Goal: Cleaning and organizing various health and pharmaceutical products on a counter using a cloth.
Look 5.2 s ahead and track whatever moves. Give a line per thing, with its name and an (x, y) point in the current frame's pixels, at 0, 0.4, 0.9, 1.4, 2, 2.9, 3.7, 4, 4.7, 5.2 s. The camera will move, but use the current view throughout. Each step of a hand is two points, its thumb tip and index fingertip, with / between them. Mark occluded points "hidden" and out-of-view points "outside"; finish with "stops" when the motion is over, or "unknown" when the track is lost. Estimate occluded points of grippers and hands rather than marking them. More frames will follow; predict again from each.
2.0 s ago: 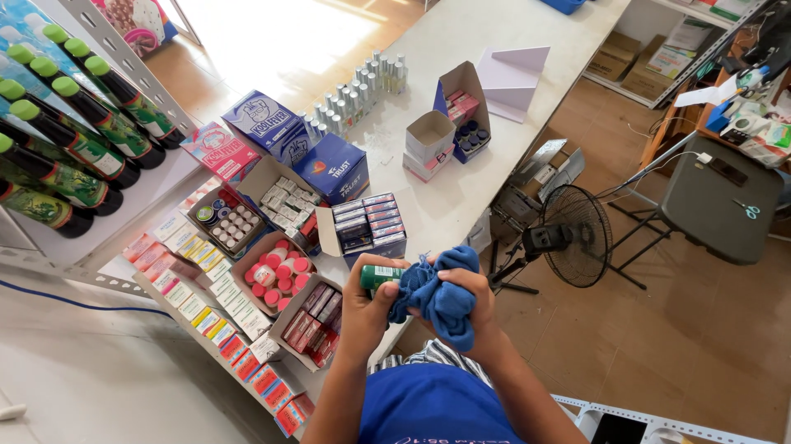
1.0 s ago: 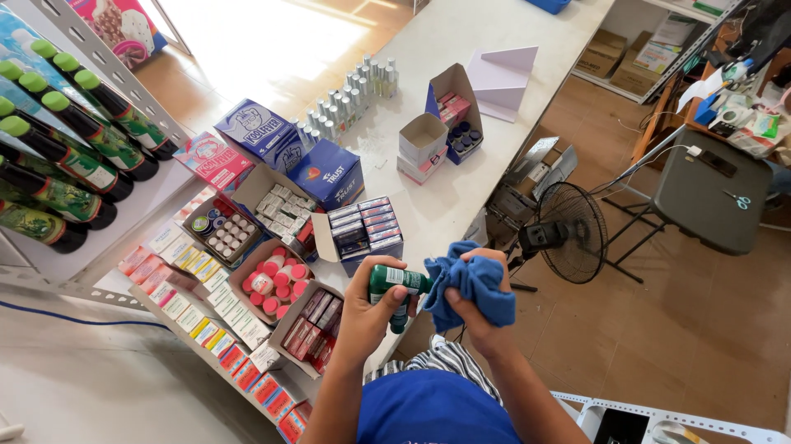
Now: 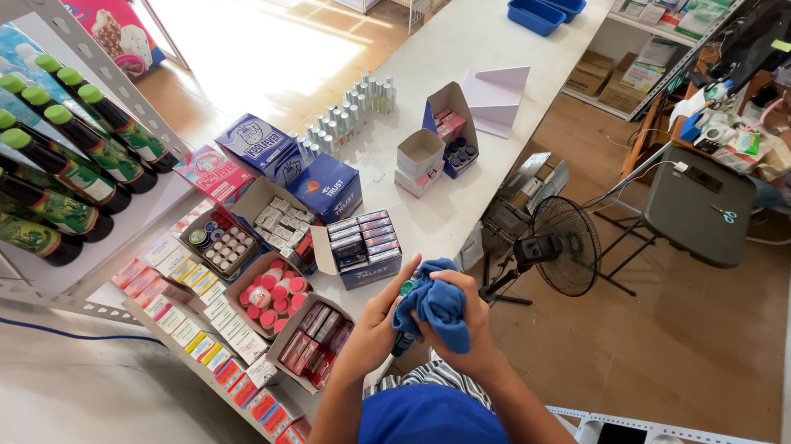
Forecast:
blue cloth: (435, 306) (451, 309) (435, 308) (444, 313) (461, 311) (470, 332) (480, 335) (481, 336) (463, 320) (456, 325)
small green bottle: (407, 289) (408, 301) (405, 292) (405, 296) (415, 309) (420, 301) (425, 307) (424, 308) (417, 307) (428, 319)
small green bottle: (403, 342) (409, 344) hidden hidden (393, 329) (402, 329) (404, 337) (403, 339) (397, 341) (403, 353)
left hand: (409, 293)/(416, 255) (422, 312)/(431, 277) (412, 299)/(418, 283) (415, 305)/(423, 286) (409, 301)/(416, 290) (404, 297)/(408, 283) (414, 305)/(415, 293) (412, 306)/(414, 291) (389, 296)/(400, 287) (411, 308)/(415, 303)
right hand: (414, 313)/(435, 275) (431, 311)/(455, 283) (409, 331)/(436, 271) (420, 324)/(438, 282) (434, 317)/(449, 282) (440, 324)/(477, 304) (449, 327)/(485, 308) (450, 329)/(488, 311) (429, 342)/(472, 291) (418, 353)/(457, 296)

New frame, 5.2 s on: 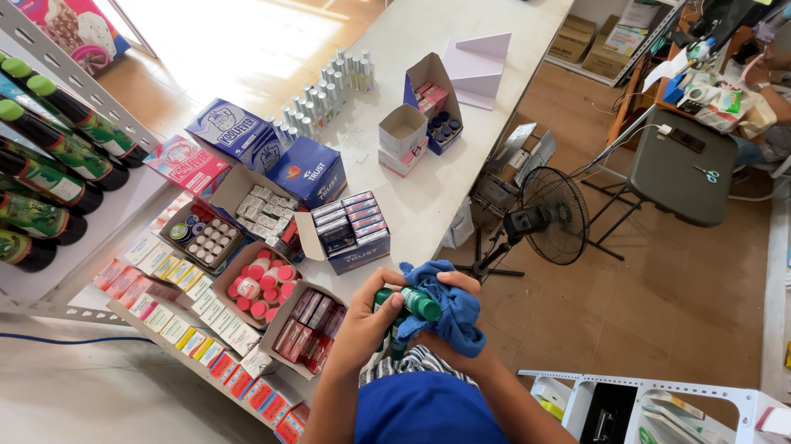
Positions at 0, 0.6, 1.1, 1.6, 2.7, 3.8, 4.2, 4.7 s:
blue cloth: (447, 308) (453, 304) (446, 309) (436, 318) (439, 318) (437, 320) (430, 319) (439, 273)
small green bottle: (419, 303) (423, 297) (411, 303) (394, 301) (394, 289) (399, 285) (401, 286) (430, 318)
small green bottle: (395, 339) hidden hidden hidden hidden (395, 350) (379, 349) (390, 344)
left hand: (401, 294)/(406, 288) (413, 302)/(411, 291) (413, 310)/(406, 292) (412, 309)/(405, 291) (383, 287)/(407, 287) (388, 285)/(416, 292) (390, 285)/(419, 293) (413, 297)/(428, 313)
right hand: (410, 338)/(447, 279) (418, 319)/(448, 277) (414, 327)/(443, 283) (413, 326)/(432, 290) (406, 326)/(439, 292) (415, 332)/(441, 295) (412, 328)/(432, 297) (426, 283)/(439, 251)

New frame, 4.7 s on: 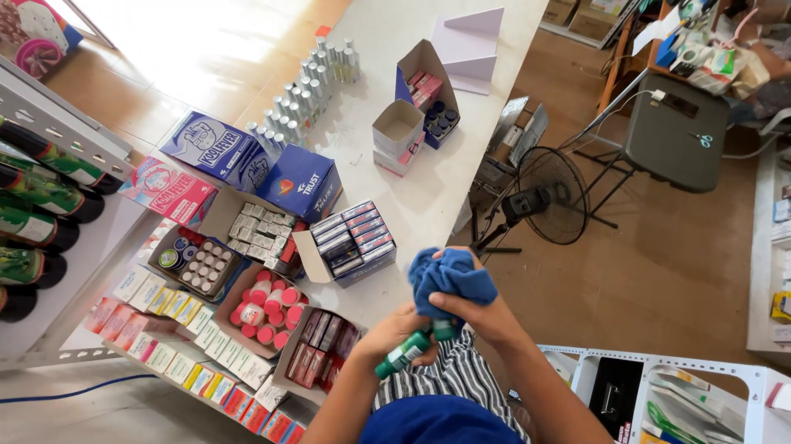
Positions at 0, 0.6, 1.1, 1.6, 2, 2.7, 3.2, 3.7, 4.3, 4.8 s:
blue cloth: (450, 281) (493, 263) (486, 283) (473, 273) (455, 284) (442, 288) (443, 301) (458, 328) (539, 327) (513, 368)
small green bottle: (442, 326) (481, 324) (441, 277) (410, 307) (353, 271) (398, 294) (394, 290) (401, 290) stops
small green bottle: (403, 354) (444, 367) (447, 338) (430, 353) (372, 311) (416, 332) (418, 332) (420, 331) (466, 311) (453, 333)
left hand: (422, 303)/(438, 318) (472, 316)/(489, 328) (448, 283)/(449, 274) (417, 303)/(412, 302) (364, 269)/(347, 264) (410, 292)/(399, 291) (402, 291)/(386, 285) (395, 293)/(398, 294) (436, 293)/(437, 293) (466, 344)/(464, 322)
right hand: (436, 293)/(448, 258) (470, 264)/(481, 245) (468, 298)/(474, 264) (455, 284)/(462, 257) (441, 298)/(443, 271) (431, 295)/(431, 273) (433, 311)/(434, 291) (452, 344)/(449, 309) (496, 330)/(547, 318) (488, 377)/(529, 360)

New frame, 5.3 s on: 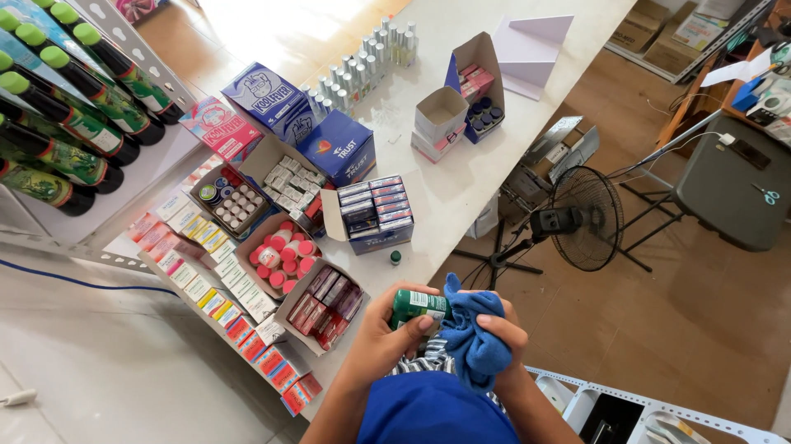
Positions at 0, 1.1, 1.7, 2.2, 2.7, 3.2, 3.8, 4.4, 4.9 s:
blue cloth: (475, 333) (469, 330) (471, 324) (474, 321) (474, 321) (472, 320) (472, 314) (442, 322) (451, 309)
small green bottle: (420, 305) (411, 306) (410, 306) (413, 305) (413, 302) (412, 298) (409, 292) (416, 273) (412, 329)
left hand: (432, 319)/(436, 297) (424, 321)/(422, 296) (425, 320)/(422, 294) (427, 321)/(421, 293) (427, 318)/(421, 290) (425, 314)/(421, 287) (422, 307)/(417, 281) (414, 291)/(410, 262) (419, 326)/(413, 300)
right hand: (448, 333)/(487, 321) (438, 334)/(475, 309) (441, 327)/(476, 305) (445, 324)/(480, 298) (444, 322)/(478, 297) (442, 322)/(477, 300) (444, 315)/(474, 286) (421, 331)/(448, 301) (431, 333)/(436, 284)

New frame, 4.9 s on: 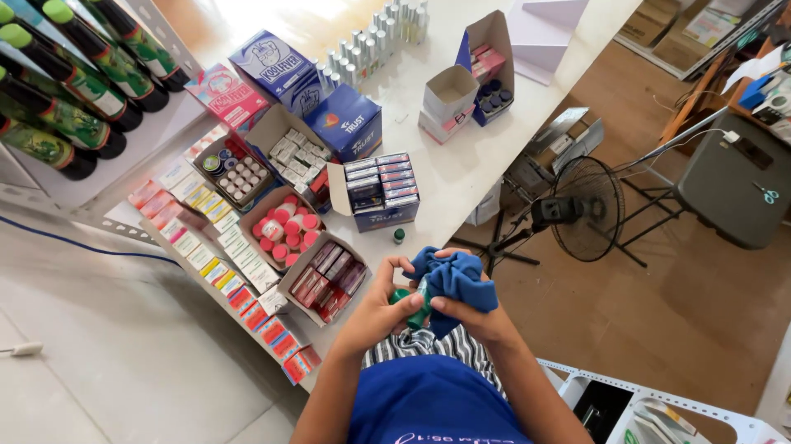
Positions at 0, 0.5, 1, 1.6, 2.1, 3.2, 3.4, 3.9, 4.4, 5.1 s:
blue cloth: (454, 284) (450, 292) (491, 281) (485, 277) (483, 263) (473, 267) (466, 283) (501, 299) (471, 313) (471, 311)
small green bottle: (413, 303) (414, 296) (432, 293) (406, 277) hidden (380, 237) stops
small green bottle: hidden hidden hidden hidden hidden (428, 242) (429, 248) (449, 274) (436, 275) (434, 279)
left hand: (421, 300)/(415, 274) (431, 305)/(427, 286) (443, 306)/(441, 289) (409, 290)/(399, 277) (386, 245)/(388, 240) (434, 249)/(421, 229) (420, 248)/(414, 228) (443, 285)/(432, 259) (437, 276)/(435, 257) (442, 293)/(442, 256)
right hand: (433, 307)/(440, 259) (431, 303)/(445, 264) (475, 286)/(477, 257) (474, 265)/(473, 265) (474, 255)/(470, 253) (448, 268)/(476, 244) (441, 282)/(478, 261) (479, 298)/(487, 274) (447, 305)/(472, 293) (449, 303)/(477, 277)

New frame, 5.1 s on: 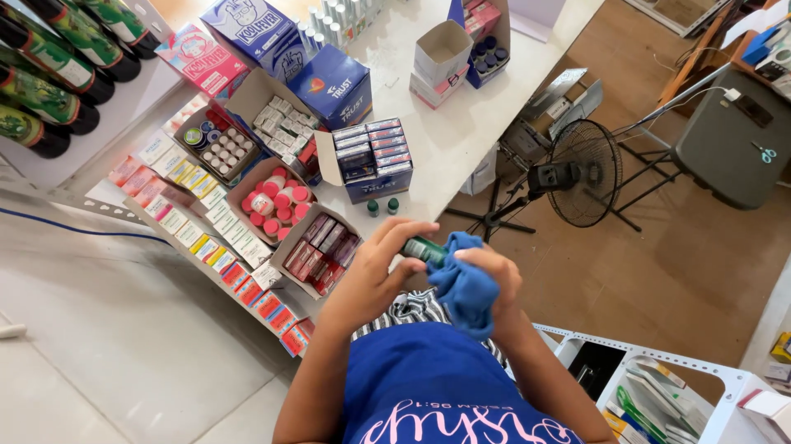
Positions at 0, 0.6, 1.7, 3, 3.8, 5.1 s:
blue cloth: (465, 284) (474, 262) (429, 270) (478, 264) (452, 177) (447, 147)
small green bottle: (425, 252) (416, 255) (401, 239) (422, 241) (381, 185) hidden
left hand: (434, 266)/(433, 227) (416, 266)/(420, 241) (409, 241)/(412, 233) (418, 244)/(426, 230) (382, 185)/(378, 180) (450, 73)/(441, 51)
right hand: (442, 275)/(471, 248) (453, 280)/(461, 235) (425, 267)/(428, 236) (465, 256)/(463, 239) (439, 184)/(451, 163) (436, 154)/(452, 135)

